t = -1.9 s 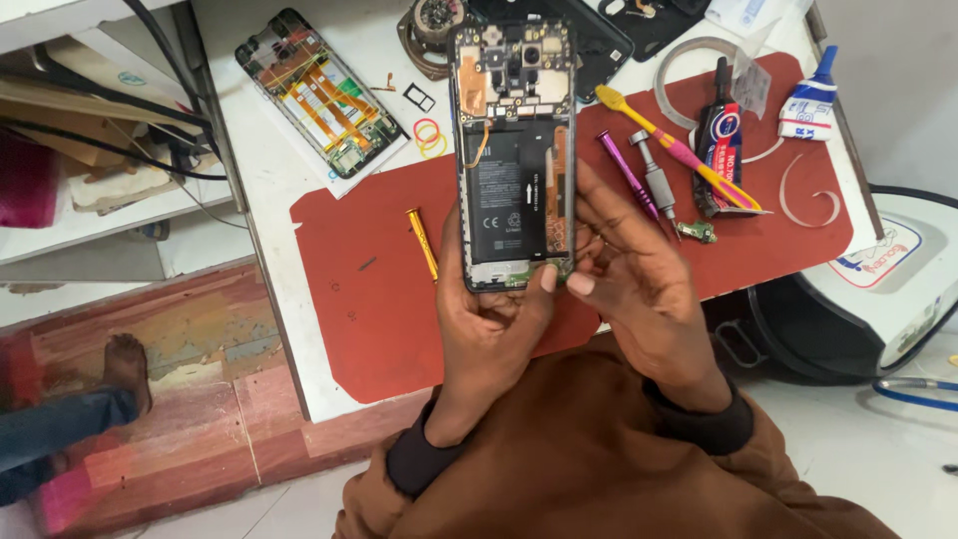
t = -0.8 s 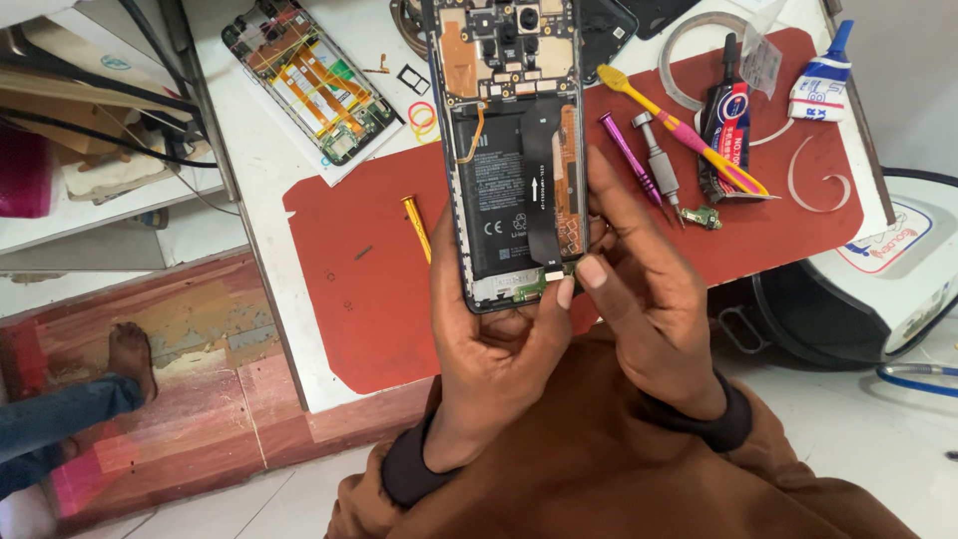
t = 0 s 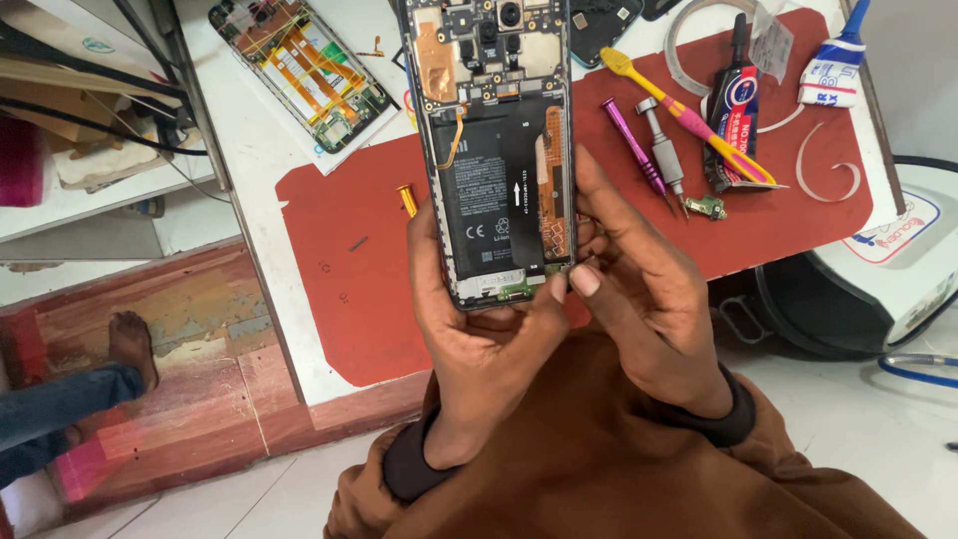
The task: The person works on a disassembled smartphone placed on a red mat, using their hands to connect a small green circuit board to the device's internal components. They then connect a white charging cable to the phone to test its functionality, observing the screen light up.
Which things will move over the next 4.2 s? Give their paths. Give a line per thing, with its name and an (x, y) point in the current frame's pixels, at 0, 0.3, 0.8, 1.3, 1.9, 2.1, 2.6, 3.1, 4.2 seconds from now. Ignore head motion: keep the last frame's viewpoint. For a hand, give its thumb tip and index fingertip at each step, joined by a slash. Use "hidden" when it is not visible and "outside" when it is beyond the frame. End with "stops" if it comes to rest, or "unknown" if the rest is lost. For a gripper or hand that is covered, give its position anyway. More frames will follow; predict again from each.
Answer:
smartphone with back cover removed: (494, 147) (501, 147) (498, 152) (508, 158) (507, 162) (512, 165) (502, 170) (499, 170) (516, 179)
left hand: (552, 283)/(450, 186) (539, 279)/(449, 186) (539, 278)/(445, 187) (541, 284)/(463, 201) (553, 292)/(473, 208) (556, 301)/(473, 216) (564, 300)/(462, 217) (552, 308)/(461, 209) (555, 304)/(474, 223)
right hand: (575, 274)/(584, 163) (578, 271)/(591, 162) (570, 279)/(586, 173) (570, 278)/(596, 168) (572, 279)/(606, 166) (575, 280)/(610, 177) (571, 283)/(600, 172) (570, 286)/(589, 173) (572, 289)/(607, 168)

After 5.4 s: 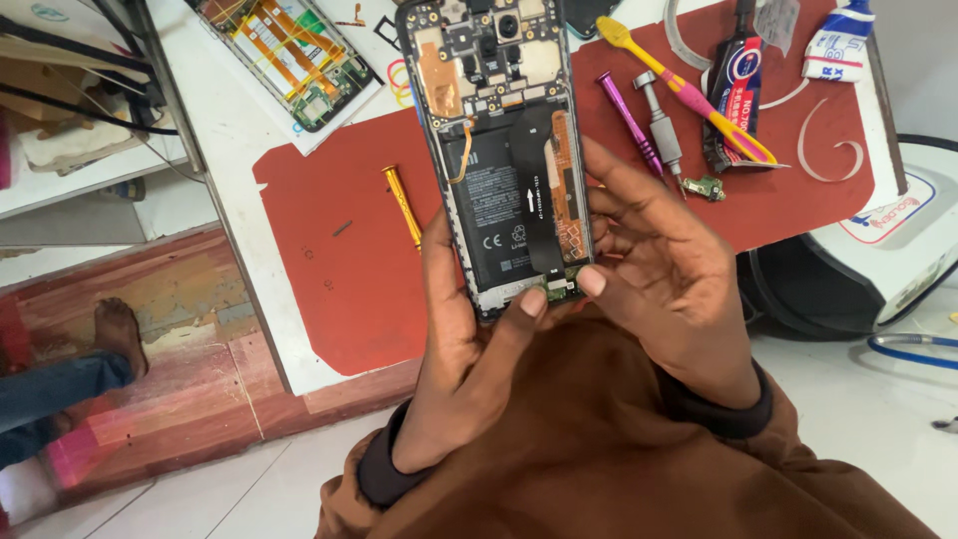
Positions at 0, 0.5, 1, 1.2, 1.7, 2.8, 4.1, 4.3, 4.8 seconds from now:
smartphone with back cover removed: (498, 156) (494, 153) (489, 151) (496, 148) (492, 149) (486, 152) (511, 310) (536, 303) (552, 285)
left hand: (531, 295)/(468, 194) (540, 286)/(472, 182) (531, 281)/(470, 184) (536, 284)/(469, 183) (536, 287)/(466, 185) (527, 271)/(458, 200) (472, 359)/(458, 251) (529, 365)/(522, 246) (552, 308)/(521, 256)
right hand: (582, 275)/(594, 149) (559, 275)/(569, 149) (574, 271)/(573, 145) (566, 275)/(573, 143) (565, 264)/(560, 140) (543, 264)/(565, 140) (625, 230)/(627, 138) (645, 216)/(653, 116) (637, 266)/(634, 192)

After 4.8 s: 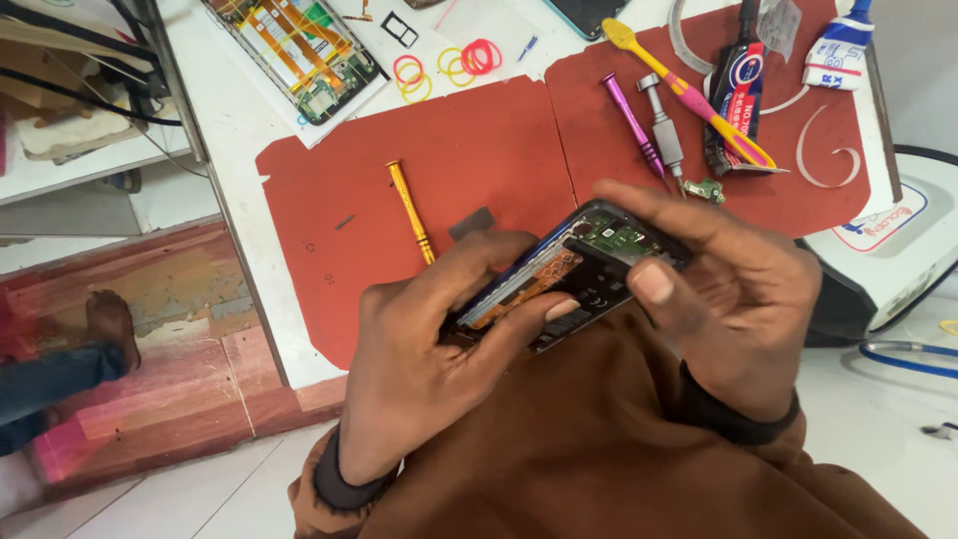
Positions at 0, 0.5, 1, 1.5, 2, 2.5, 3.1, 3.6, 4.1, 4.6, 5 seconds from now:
smartphone with back cover removed: (560, 279) (565, 281) (565, 285) (557, 280) (556, 279) (560, 287) (537, 322) (543, 320) (551, 298) (574, 292) (577, 291)
left hand: (559, 302)/(529, 250) (560, 306)/(531, 256) (571, 315)/(536, 259) (554, 292)/(530, 245) (557, 298)/(527, 243) (537, 309)/(496, 271) (514, 253)/(480, 304) (520, 241)/(514, 271) (499, 249)/(507, 267) (308, 230)/(339, 239) (142, 98)/(54, 84)
right hand: (645, 260)/(641, 188) (628, 266)/(631, 207) (625, 257)/(630, 212) (634, 245)/(620, 192) (618, 227)/(612, 187) (578, 294)/(594, 249) (573, 248)/(544, 220) (572, 238)/(552, 222) (555, 243)/(559, 215) (578, 220)/(573, 201) (574, 205)/(558, 192)

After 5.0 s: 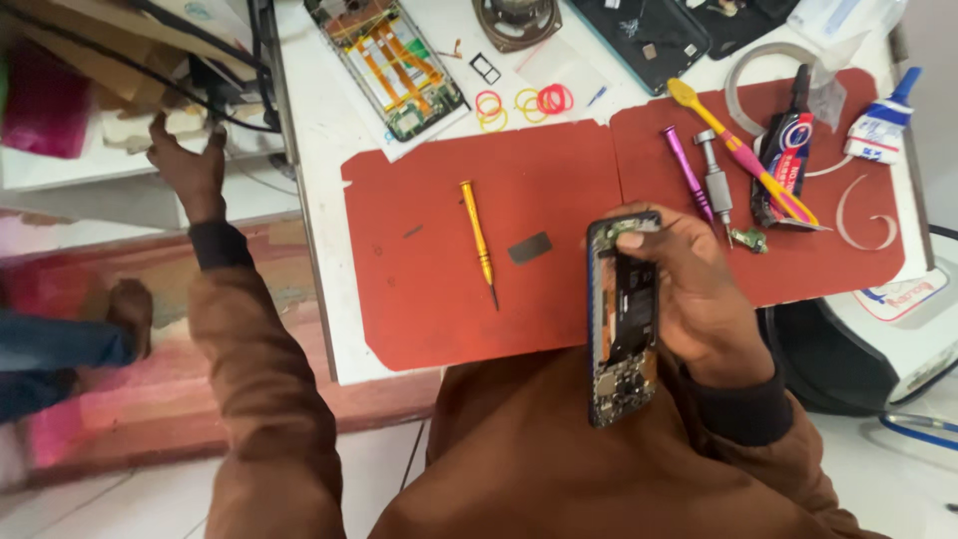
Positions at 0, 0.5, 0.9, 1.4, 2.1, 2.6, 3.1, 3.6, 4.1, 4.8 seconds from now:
smartphone with back cover removed: (623, 317) (618, 321) (718, 332) (630, 306) (677, 292) (710, 313) (705, 307) (680, 311) (714, 198) (709, 247)
white charging cable: hidden hidden (230, 168) (123, 309) (372, 308) (381, 331) (403, 324) (393, 353) (392, 185) (399, 217)
left hand: (222, 105)/(147, 84) (319, 202)/(319, 213) (360, 294)/(352, 298) (162, 337)/(135, 342) (656, 386)/(514, 269) (673, 341)/(661, 253) (702, 312)/(657, 229) (659, 344)/(639, 297) (710, 214)/(705, 153) (723, 264)/(724, 222)
right hand: (627, 240)/(611, 227) (619, 299)/(632, 275) (728, 335)/(768, 300) (594, 353)/(631, 345) (679, 307)/(696, 259) (651, 349)/(690, 266) (637, 324)/(682, 258) (645, 328)/(666, 273) (712, 188)/(724, 182) (692, 248)/(718, 227)

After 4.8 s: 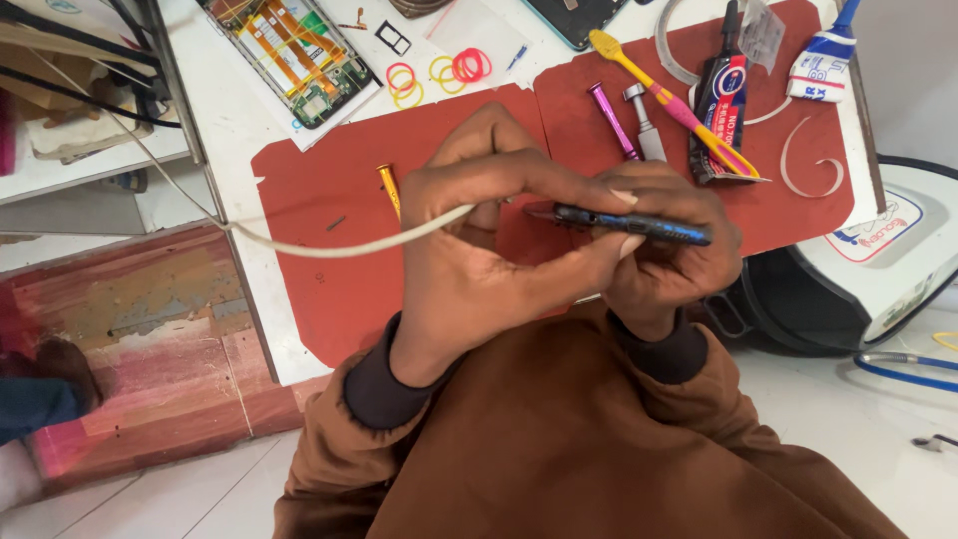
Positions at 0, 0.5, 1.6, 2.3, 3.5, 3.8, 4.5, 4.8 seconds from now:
smartphone with back cover removed: (617, 223) (609, 275) (604, 288) (608, 285) (651, 262) (643, 273) (629, 290) (661, 293)
white charging cable: (247, 234) (242, 243) (240, 234) (249, 253) (267, 326) (299, 297) (290, 387) (294, 371)
left hand: (621, 243)/(610, 199) (591, 292)/(585, 250) (590, 311)/(574, 267) (594, 308)/(586, 253) (553, 332)/(579, 288) (611, 334)/(596, 285) (653, 330)/(624, 271) (603, 294)/(632, 247)
right hand: (608, 223)/(639, 196) (612, 297)/(608, 237) (594, 307)/(608, 250) (615, 292)/(632, 253) (638, 279)/(643, 230) (603, 293)/(623, 247) (589, 304)/(616, 254) (588, 282)/(611, 250)

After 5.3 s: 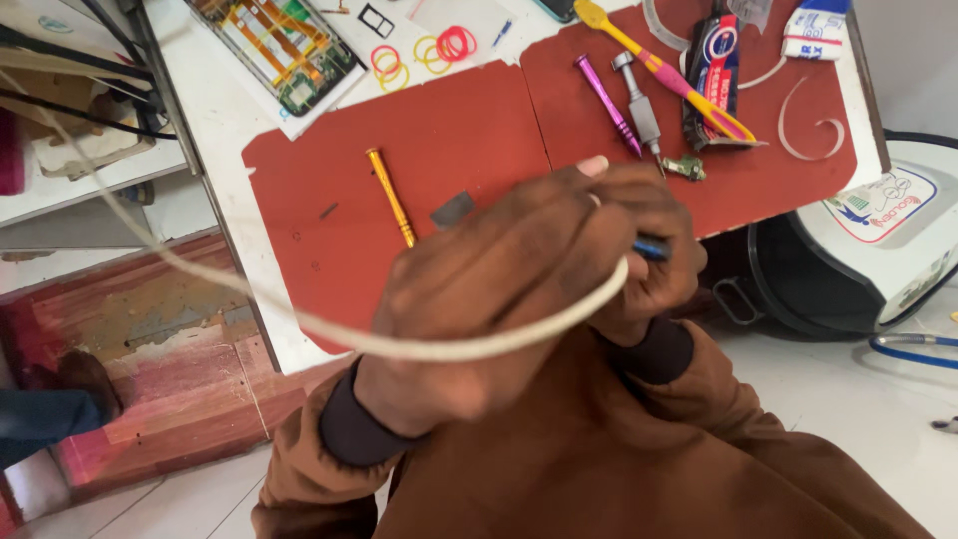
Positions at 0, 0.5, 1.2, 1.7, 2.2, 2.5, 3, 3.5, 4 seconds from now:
smartphone with back cover removed: (644, 246) (597, 210) (525, 234) (615, 171) (513, 204) (509, 173) (537, 146) (548, 146) (600, 130)
white charging cable: (292, 314) (285, 251) (233, 389) (233, 389) (233, 389) (233, 389) (101, 363) (31, 387) (22, 386)
left hand: (584, 274)/(607, 214) (542, 209)/(547, 159) (531, 333)/(515, 341) (533, 339)/(543, 304) (373, 306)/(372, 290) (384, 320)/(382, 307) (395, 329)/(396, 315) (473, 290)/(448, 258) (470, 272)/(449, 238)
right hand: (618, 271)/(608, 211) (605, 232)/(622, 163) (613, 221)/(548, 213) (619, 222)/(589, 134) (545, 227)/(505, 169) (533, 199)/(499, 152) (543, 173)/(537, 119) (560, 166)/(548, 115) (538, 215)/(647, 91)

